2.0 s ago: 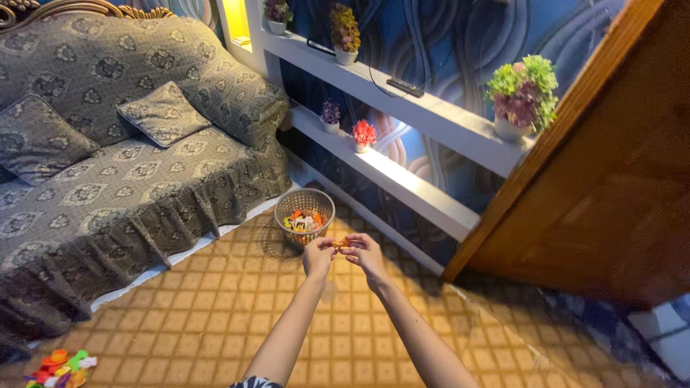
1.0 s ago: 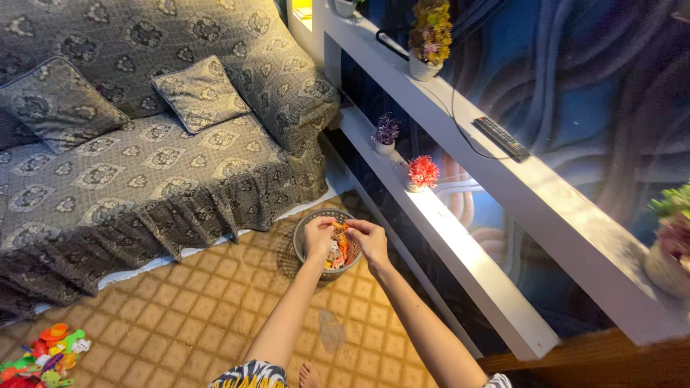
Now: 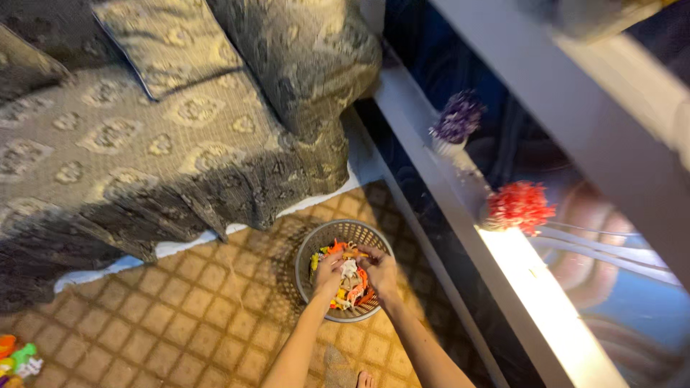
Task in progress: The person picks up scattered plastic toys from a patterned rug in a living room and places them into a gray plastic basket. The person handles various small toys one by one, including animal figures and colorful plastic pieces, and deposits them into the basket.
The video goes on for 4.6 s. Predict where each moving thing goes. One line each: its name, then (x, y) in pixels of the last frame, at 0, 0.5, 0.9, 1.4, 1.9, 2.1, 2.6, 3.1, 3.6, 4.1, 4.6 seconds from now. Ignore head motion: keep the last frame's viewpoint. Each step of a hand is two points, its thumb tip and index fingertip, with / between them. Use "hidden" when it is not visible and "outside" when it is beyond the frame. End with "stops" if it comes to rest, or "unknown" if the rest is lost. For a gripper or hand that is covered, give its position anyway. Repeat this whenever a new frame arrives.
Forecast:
left hand: (339, 270)/(342, 253) (351, 255)/(350, 244) (350, 261)/(350, 245) (359, 286)/(347, 252) (347, 297)/(346, 251) (343, 308)/(338, 262) (328, 362)/(324, 311) outside outside outside outside
right hand: (359, 260)/(359, 249) (361, 248)/(362, 239) (365, 253)/(365, 242) (363, 287)/(376, 255) (354, 293)/(379, 256) (350, 300)/(378, 265) (360, 356)/(390, 310) outside outside outside outside

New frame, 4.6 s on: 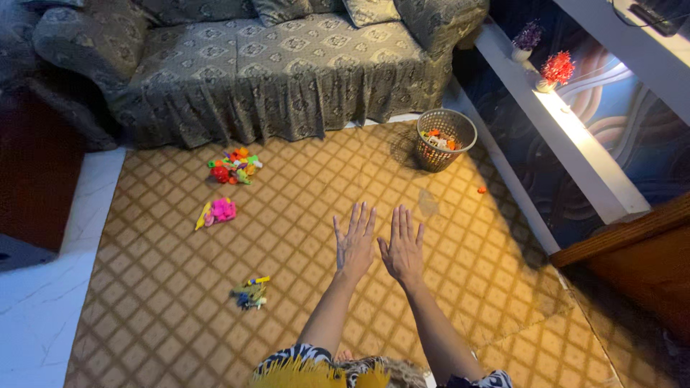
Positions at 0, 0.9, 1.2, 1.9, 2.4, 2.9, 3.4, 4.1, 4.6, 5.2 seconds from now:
blue action figure: (244, 299) (244, 299) (244, 299) (244, 299) (244, 299) (244, 299) (244, 299) (253, 307) (243, 313) (197, 288)
left hand: (370, 244)/(373, 208) (297, 363)/(300, 323) (252, 381)/(253, 342) (159, 383)/(157, 340) (183, 345)/(179, 312) (232, 324)/(217, 290) (249, 331)/(239, 300) (260, 331)/(250, 303) (239, 319)/(241, 304) (196, 284)/(199, 265)
right hand: (378, 239)/(398, 210) (311, 346)/(326, 308) (273, 362)/(283, 323) (217, 364)/(225, 324) (225, 348)/(231, 311) (247, 322)/(248, 288) (257, 322)/(258, 291) (263, 307)/(265, 304) (259, 310)/(262, 313) (219, 273)/(225, 277)

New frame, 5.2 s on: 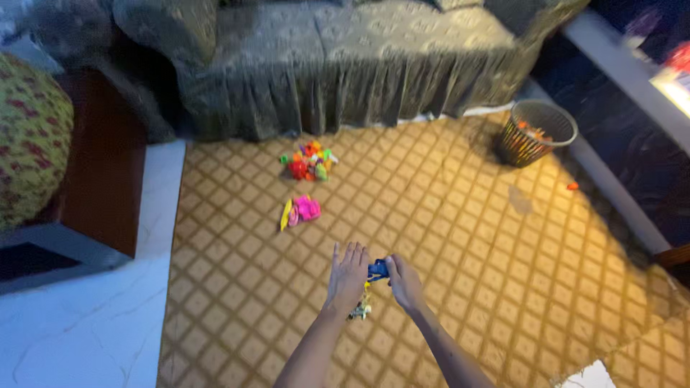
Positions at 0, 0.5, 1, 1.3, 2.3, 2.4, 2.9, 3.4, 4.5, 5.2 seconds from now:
blue action figure: (377, 271) (392, 258) (469, 243) (555, 226) (632, 171) (632, 162) (627, 131) (622, 106) (541, 129) (501, 170)
left hand: (363, 268)/(364, 249) (375, 248)/(383, 221) (446, 233)/(459, 203) (520, 223)/(537, 195) (600, 174)/(620, 147) (602, 164)/(621, 140) (599, 135)/(611, 116) (594, 114)/(603, 98) (524, 134)/(519, 126) (492, 173)/(487, 165)
right hand: (387, 258)/(382, 263) (392, 269)/(398, 231) (476, 245)/(480, 212) (563, 232)/(569, 199) (635, 180)/(641, 156) (633, 172)/(638, 153) (635, 136)/(645, 118) (623, 112)/(631, 97) (553, 131)/(554, 127) (510, 175)/(509, 173)

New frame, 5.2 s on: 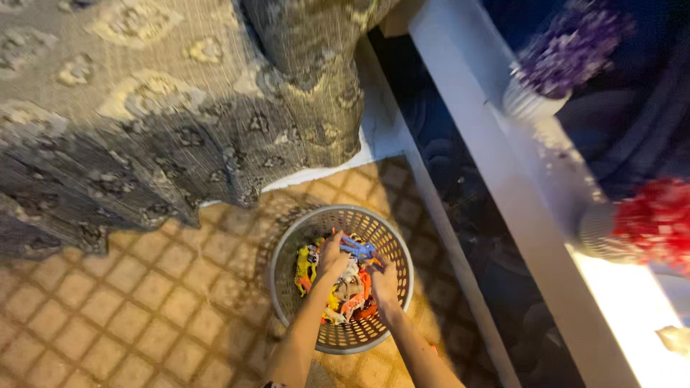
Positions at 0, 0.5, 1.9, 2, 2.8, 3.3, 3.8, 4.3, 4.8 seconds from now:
blue action figure: (358, 249) (364, 230) (363, 249) stops
left hand: (342, 254)/(339, 231) (349, 242)/(348, 219) (349, 309)/(340, 226) (340, 326)/(328, 231) outside outside unknown
right hand: (369, 267)/(373, 254) (367, 251)/(375, 234) (375, 291)/(414, 239) (385, 287)/(437, 234) outside outside outside unknown

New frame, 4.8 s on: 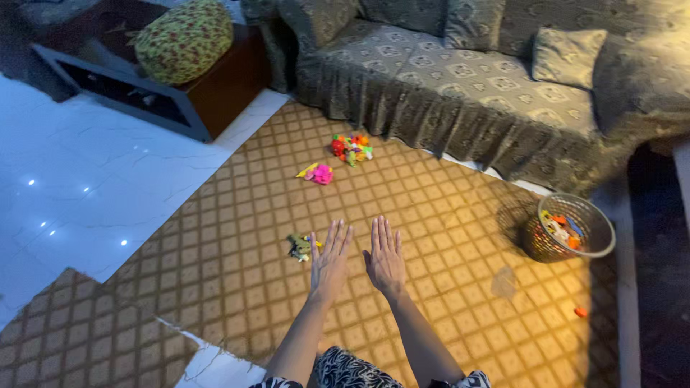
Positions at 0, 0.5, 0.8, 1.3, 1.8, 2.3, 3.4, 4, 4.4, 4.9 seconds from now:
olive green plastic toy: (300, 246) (300, 246) (300, 246) (300, 246) (300, 246) (300, 246) (322, 265) (324, 249) (313, 254) (313, 254)
left hand: (338, 260)/(349, 224) (284, 238)/(285, 204) (269, 227)/(269, 194) (256, 213)/(263, 188) (244, 216)/(258, 193) (250, 235)/(265, 210) (315, 282)/(323, 266) (318, 276)/(325, 260) (315, 294)/(324, 281) (310, 296)/(314, 283)
right hand: (363, 251)/(376, 221) (313, 229)/(320, 197) (298, 218)/(305, 185) (289, 221)/(302, 191) (273, 234)/(290, 209) (276, 247)/(295, 226) (327, 284)/(338, 287) (327, 264)/(332, 256) (331, 303)/(339, 296) (314, 294)/(322, 285)

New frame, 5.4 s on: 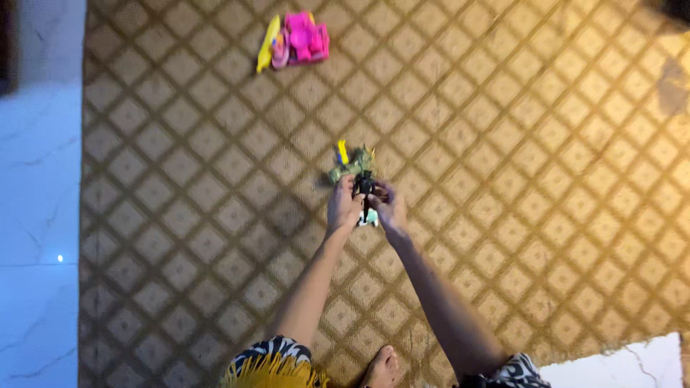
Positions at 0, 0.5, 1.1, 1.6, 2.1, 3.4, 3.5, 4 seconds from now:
black toy figure: (364, 188) (406, 186) (530, 301) outside outside outside outside outside
left hand: (363, 195)/(353, 176) (385, 207)/(391, 159) (452, 240)/(519, 169) (605, 285)/outside outside outside outside outside
right hand: (370, 197)/(371, 183) (409, 190)/(413, 163) (523, 296)/(628, 244) outside outside outside outside outside

